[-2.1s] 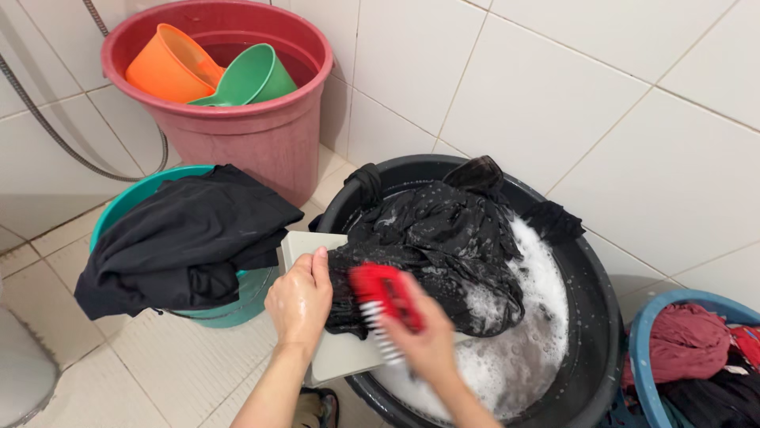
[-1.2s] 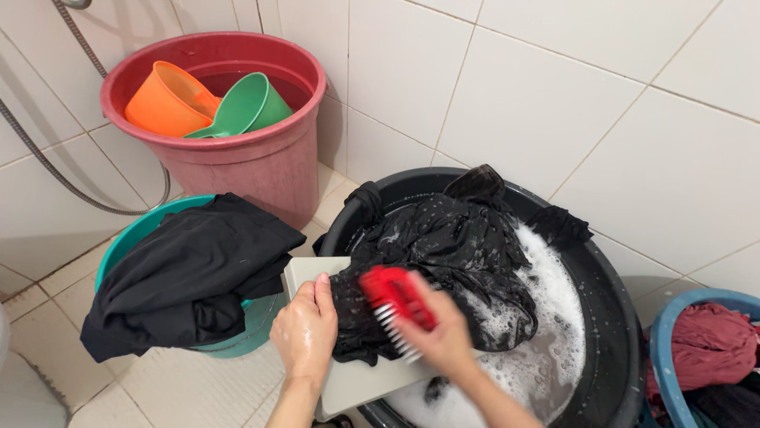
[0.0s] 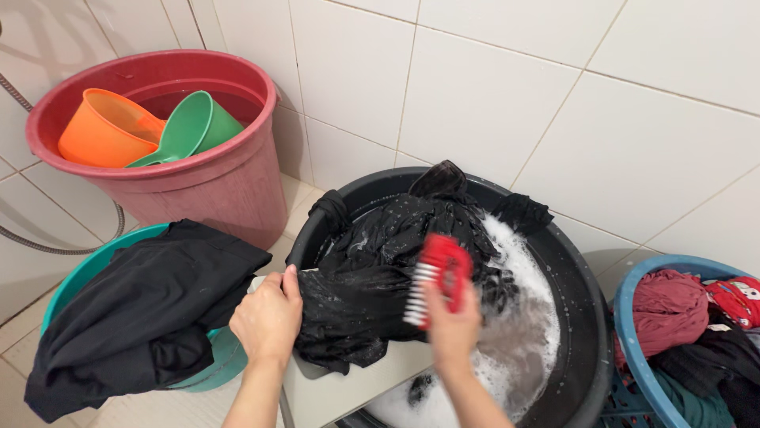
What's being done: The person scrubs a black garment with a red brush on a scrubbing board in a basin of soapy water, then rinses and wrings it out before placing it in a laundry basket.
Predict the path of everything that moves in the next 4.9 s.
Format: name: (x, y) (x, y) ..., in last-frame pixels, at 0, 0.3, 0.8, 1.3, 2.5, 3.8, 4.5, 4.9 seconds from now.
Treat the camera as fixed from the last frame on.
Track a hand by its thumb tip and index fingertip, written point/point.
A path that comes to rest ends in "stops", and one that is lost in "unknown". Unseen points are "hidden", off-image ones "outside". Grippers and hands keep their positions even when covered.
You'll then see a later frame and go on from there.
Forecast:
red scrub brush: (438, 278) (404, 287) (421, 289) (433, 298) (536, 297) (487, 260) (538, 249) (519, 243)
wet black garment: (380, 291) (370, 291) (371, 286) (367, 288) (372, 302) (379, 290) (412, 238) (410, 235)
left hand: (290, 269)/(283, 289) (286, 265)/(279, 284) (283, 259)/(277, 279) (280, 260)/(275, 280) (454, 284)/(429, 284) (371, 314)/(356, 324) (357, 184)/(356, 191) (367, 165)/(364, 177)
right hand: (431, 288)/(444, 274) (400, 292)/(418, 252) (412, 292)/(428, 260) (412, 298)/(431, 262) (545, 285)/(533, 288) (491, 255)/(480, 260) (542, 245)/(535, 256) (527, 238)/(514, 240)

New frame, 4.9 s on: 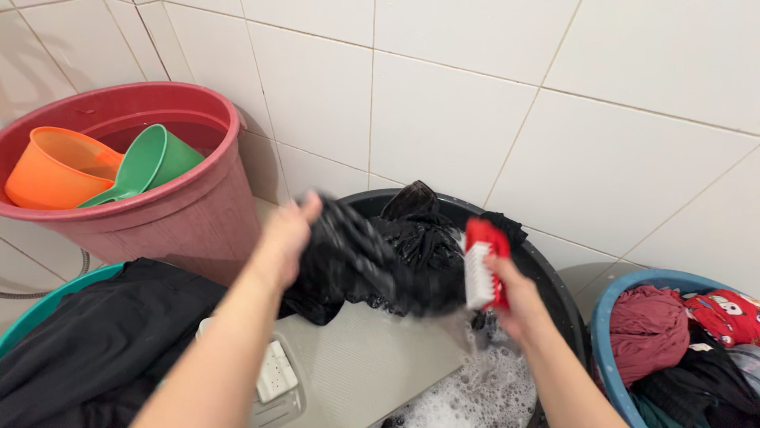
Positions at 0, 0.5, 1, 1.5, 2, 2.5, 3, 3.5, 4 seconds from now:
red scrub brush: (484, 265) (508, 314) (293, 344) (309, 350) (309, 374) (480, 291) (431, 296) (537, 222) (402, 321)
wet black garment: (368, 264) (341, 315) (346, 301) (340, 304) (338, 303) (334, 316) (342, 315) (318, 224) (309, 321)
left hand: (314, 195)/(318, 205) (263, 323)/(238, 347) (242, 346)/(236, 363) (246, 347)/(243, 358) (243, 350)/(237, 359) (257, 350)/(258, 337) (267, 299)/(281, 306) (177, 146)/(205, 150) (242, 359)/(216, 380)
right hand: (491, 260)/(481, 261) (501, 303)/(502, 310) (292, 370)/(317, 310) (326, 368)/(347, 317) (324, 390)/(337, 333) (481, 291)/(474, 292) (428, 299)/(430, 304) (551, 219)/(532, 213) (399, 332)/(401, 329)

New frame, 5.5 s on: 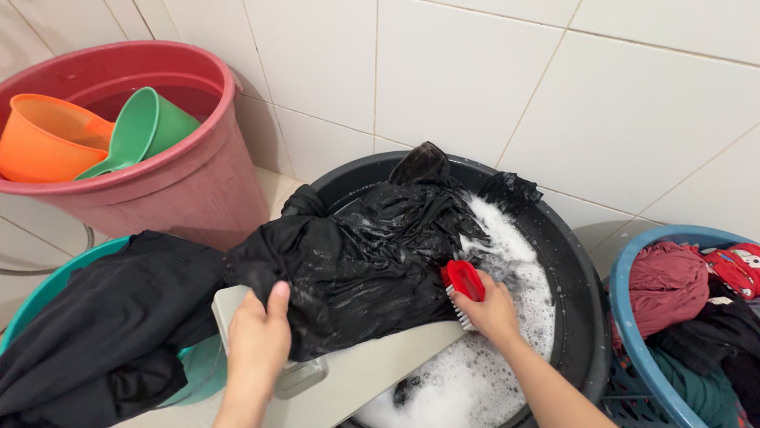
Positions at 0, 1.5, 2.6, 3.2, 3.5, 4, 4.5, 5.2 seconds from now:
red scrub brush: (463, 287) (441, 277) (484, 286) (420, 284) (433, 290) (437, 196) (465, 145) (514, 240)
wet black garment: (350, 279) (339, 283) (342, 281) (337, 287) (335, 289) (347, 280) (370, 254) (371, 246)
left hand: (279, 287)/(282, 291) (269, 324)/(256, 323) (269, 317)/(258, 328) (272, 321)/(258, 332) (268, 324)/(260, 325) (276, 339)/(267, 329) (300, 207)/(295, 227) (262, 249)/(234, 278)
right hand: (455, 297)/(478, 272) (434, 292)/(448, 260) (466, 290)/(492, 261) (410, 300)/(430, 258) (425, 304)/(431, 289) (431, 193)/(427, 198) (463, 135)/(457, 141) (514, 231)/(506, 235)

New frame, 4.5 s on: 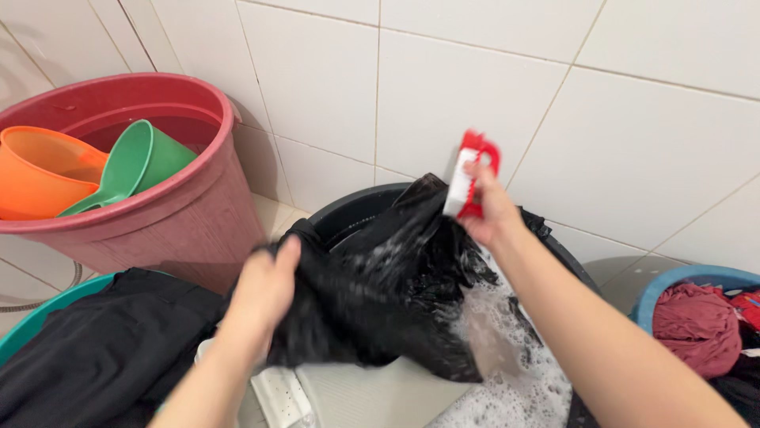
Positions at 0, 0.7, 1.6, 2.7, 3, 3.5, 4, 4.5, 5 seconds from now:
red scrub brush: (471, 176) (527, 279) (418, 325) (496, 246) (446, 255) (567, 108) (533, 327) (310, 381) (292, 408)
wet black garment: (368, 297) (369, 288) (335, 306) (358, 300) (359, 301) (387, 173) (359, 329) (384, 330) (358, 329)
left hand: (290, 247)/(286, 268) (246, 297)/(214, 328) (208, 369)/(191, 364) (251, 355)/(228, 337) (243, 323)/(272, 323) outside (236, 368)/(211, 374) (232, 365)/(213, 382) (204, 366)/(202, 381)
right hand: (469, 166)/(462, 172) (527, 269)/(518, 272) (409, 337)/(433, 298) (507, 241)/(491, 243) (440, 252)/(446, 257) (597, 94)/(569, 89) (534, 312)/(535, 325) (318, 404)/(350, 327) outside/(317, 370)

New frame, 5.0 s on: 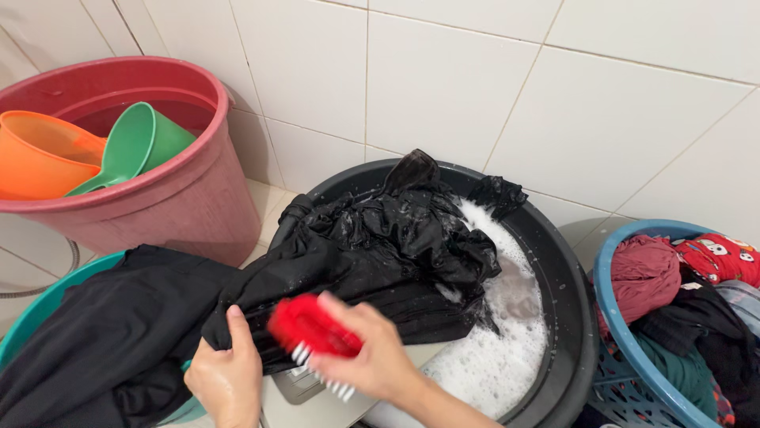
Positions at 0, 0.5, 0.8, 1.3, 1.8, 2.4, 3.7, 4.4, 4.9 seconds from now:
red scrub brush: (315, 336) (508, 330) (552, 333) stops
wet black garment: (362, 279) (383, 290) (403, 279) (543, 269) (510, 325) (557, 238) (500, 265) (628, 213) (464, 268)
left hand: (236, 311)/(232, 326) (300, 292)/(284, 281) (481, 336)/(482, 305) (478, 279)/(440, 285) (560, 265)/(551, 257) (536, 294)/(521, 277) (495, 308)/(446, 250) (493, 282)/(457, 252) (455, 281)/(463, 245)
right hand: (327, 370)/(332, 309) (465, 302)/(484, 264) (472, 284)/(462, 285) (673, 221)/(634, 207) (528, 282)/(536, 250) (625, 174)/(602, 174) (522, 220)/(516, 210) outside (529, 258)/(488, 296)

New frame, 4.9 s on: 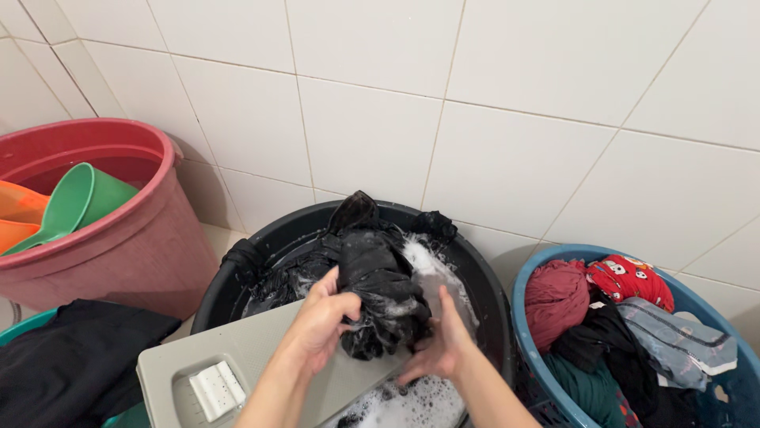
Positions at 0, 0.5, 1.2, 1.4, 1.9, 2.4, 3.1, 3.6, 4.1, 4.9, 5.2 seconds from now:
wet black garment: (380, 297) (331, 294) (318, 317) (329, 313) (330, 299) (322, 290) (324, 314) (337, 295) (334, 317) (310, 301) (308, 298)
left hand: (355, 311)/(367, 276) (236, 284)/(279, 259) (255, 280)/(290, 271) (267, 278)/(300, 271) (286, 251)/(321, 265) (353, 225)/(349, 243) (356, 259)/(338, 268) (259, 284)/(306, 278) (283, 286)/(296, 266) (350, 206)/(350, 233) (366, 233)/(357, 252)
right hand: (444, 284)/(418, 323) (394, 282)/(358, 278) (401, 288)/(339, 324) (403, 277)/(344, 299) (348, 301)/(355, 237) (297, 348)/(278, 331) (318, 390)/(297, 366) (403, 270)/(377, 267) (406, 292)/(360, 300) (293, 344)/(280, 314) (285, 346)/(278, 346)

